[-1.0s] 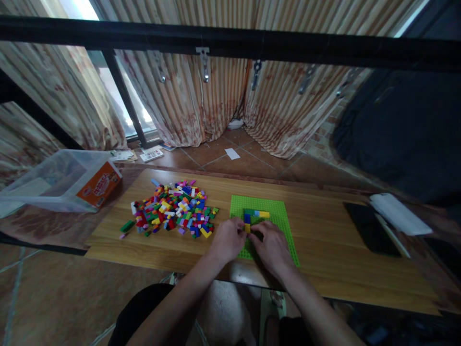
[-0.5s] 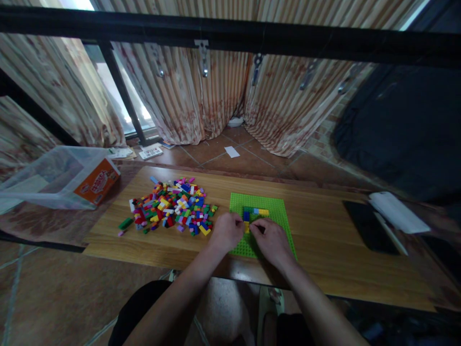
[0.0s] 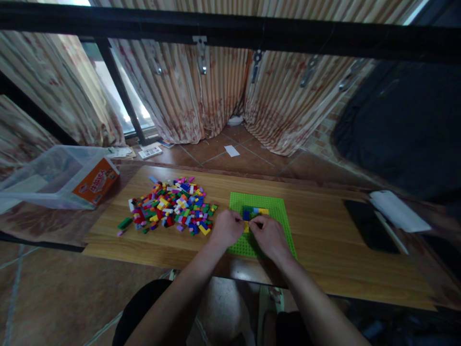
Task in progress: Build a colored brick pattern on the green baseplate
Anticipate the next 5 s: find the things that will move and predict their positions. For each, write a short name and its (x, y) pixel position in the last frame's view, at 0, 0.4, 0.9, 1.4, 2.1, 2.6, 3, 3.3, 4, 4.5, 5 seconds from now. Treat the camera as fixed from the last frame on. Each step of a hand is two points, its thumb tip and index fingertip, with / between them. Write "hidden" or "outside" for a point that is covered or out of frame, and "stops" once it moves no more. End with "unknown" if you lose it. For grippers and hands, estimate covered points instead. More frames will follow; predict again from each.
left hand: (240, 223)/(245, 228) (240, 223)/(245, 229) (237, 226)/(239, 234) (241, 228)/(244, 233) (239, 227)/(243, 232) (240, 224)/(244, 221) (239, 234)/(244, 219) (239, 235)/(243, 221) (243, 234)/(246, 223) (226, 229)/(235, 216) (232, 223)/(233, 220)
right hand: (252, 222)/(248, 225) (253, 222)/(248, 226) (255, 227)/(252, 231) (251, 229)/(247, 232) (251, 228)/(247, 232) (255, 220)/(249, 220) (256, 229)/(245, 224) (253, 231)/(246, 222) (250, 231)/(243, 226) (257, 220)/(253, 212) (247, 226)/(243, 218)

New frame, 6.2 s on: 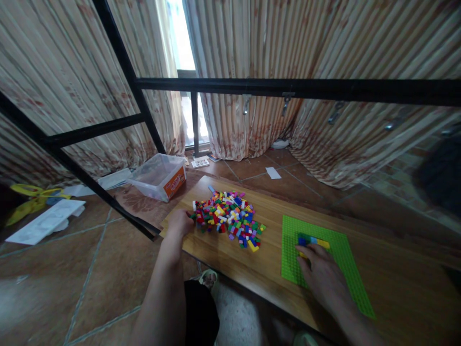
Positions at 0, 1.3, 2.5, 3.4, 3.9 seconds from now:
dark green brick: (190, 215) (322, 254) (313, 259) stops
left hand: (192, 222)/(194, 222) (311, 250)/(310, 252) (302, 249)/(296, 243) (306, 253)/(295, 243) (307, 254)/(295, 243)
right hand: (301, 256)/(295, 249) (334, 260)/(323, 252) (319, 263)/(312, 257) stops

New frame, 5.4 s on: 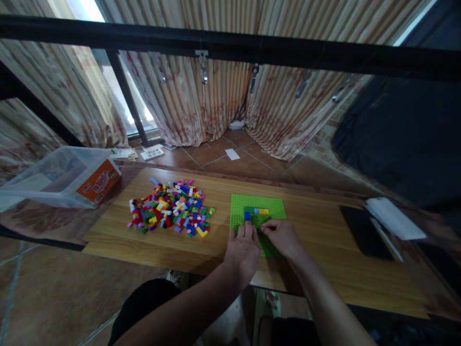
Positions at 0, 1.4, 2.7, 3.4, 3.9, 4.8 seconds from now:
left hand: (259, 248)/(254, 229) (251, 249)/(247, 221) (176, 201)/(178, 194) (183, 198)/(188, 194) (220, 211)/(223, 207) (218, 199)/(225, 212)
right hand: (261, 227)/(257, 230) (285, 219)/(282, 218) (237, 222)/(231, 221) (239, 221)/(233, 222) (226, 230)/(226, 208) (228, 228)/(227, 212)

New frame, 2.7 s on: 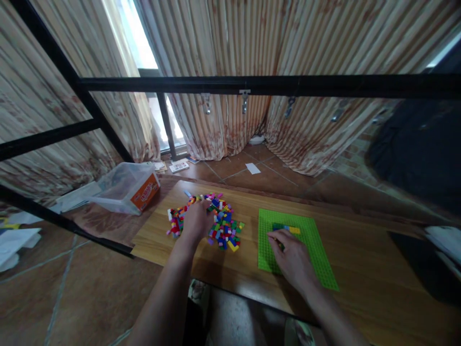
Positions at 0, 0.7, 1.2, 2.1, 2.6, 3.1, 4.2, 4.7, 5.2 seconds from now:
dark green brick: hidden hidden hidden (267, 234) (267, 235) (302, 237) (303, 235) (298, 235) (297, 236)
left hand: (211, 212)/(212, 205) (217, 209)/(221, 206) (257, 226)/(258, 222) (252, 213)/(260, 226) (269, 220)/(265, 233) (266, 222)/(260, 236) (277, 230)/(266, 240) (265, 233)/(259, 236) (255, 234)/(251, 220)
right hand: (271, 238)/(264, 236) (274, 238)/(266, 238) (264, 245)/(263, 222) (265, 244)/(263, 227) (268, 241)/(260, 233) (306, 241)/(302, 235) (306, 239)/(305, 235) (296, 238)/(300, 233) (299, 235)/(301, 233)

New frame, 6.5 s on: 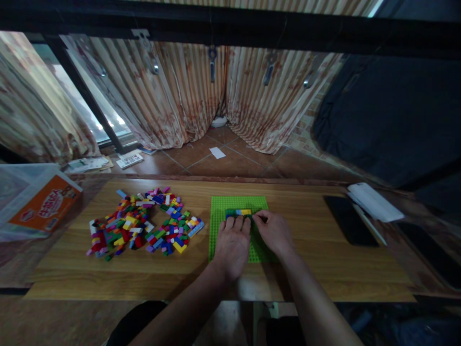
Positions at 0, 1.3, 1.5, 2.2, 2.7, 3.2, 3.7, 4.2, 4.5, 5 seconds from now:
left hand: (247, 234)/(249, 222) (247, 234)/(248, 222) (247, 235)/(248, 222) (246, 238)/(249, 226) (246, 237)/(249, 224) (246, 238)/(249, 225) (247, 237)/(249, 225) (242, 239)/(248, 226) (227, 226)/(233, 216) (233, 235)/(230, 216)

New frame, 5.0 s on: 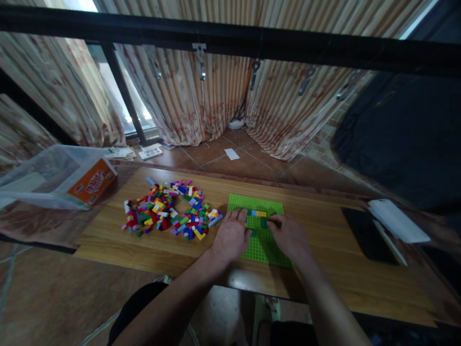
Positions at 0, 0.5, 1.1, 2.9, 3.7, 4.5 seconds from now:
multicolored brick cluster: (214, 218) (214, 218) (215, 216) (250, 220) (248, 220) (240, 217)
left hand: (249, 230)/(247, 212) (245, 219)/(248, 209) (214, 211)/(216, 217) (245, 208)/(249, 227) (242, 206)/(248, 222) (242, 209)/(245, 214)
right hand: (270, 221)/(269, 221) (262, 221)/(263, 215) (265, 214)/(265, 212) (248, 216)/(241, 211) (256, 209)/(245, 208) (238, 219)/(232, 209)

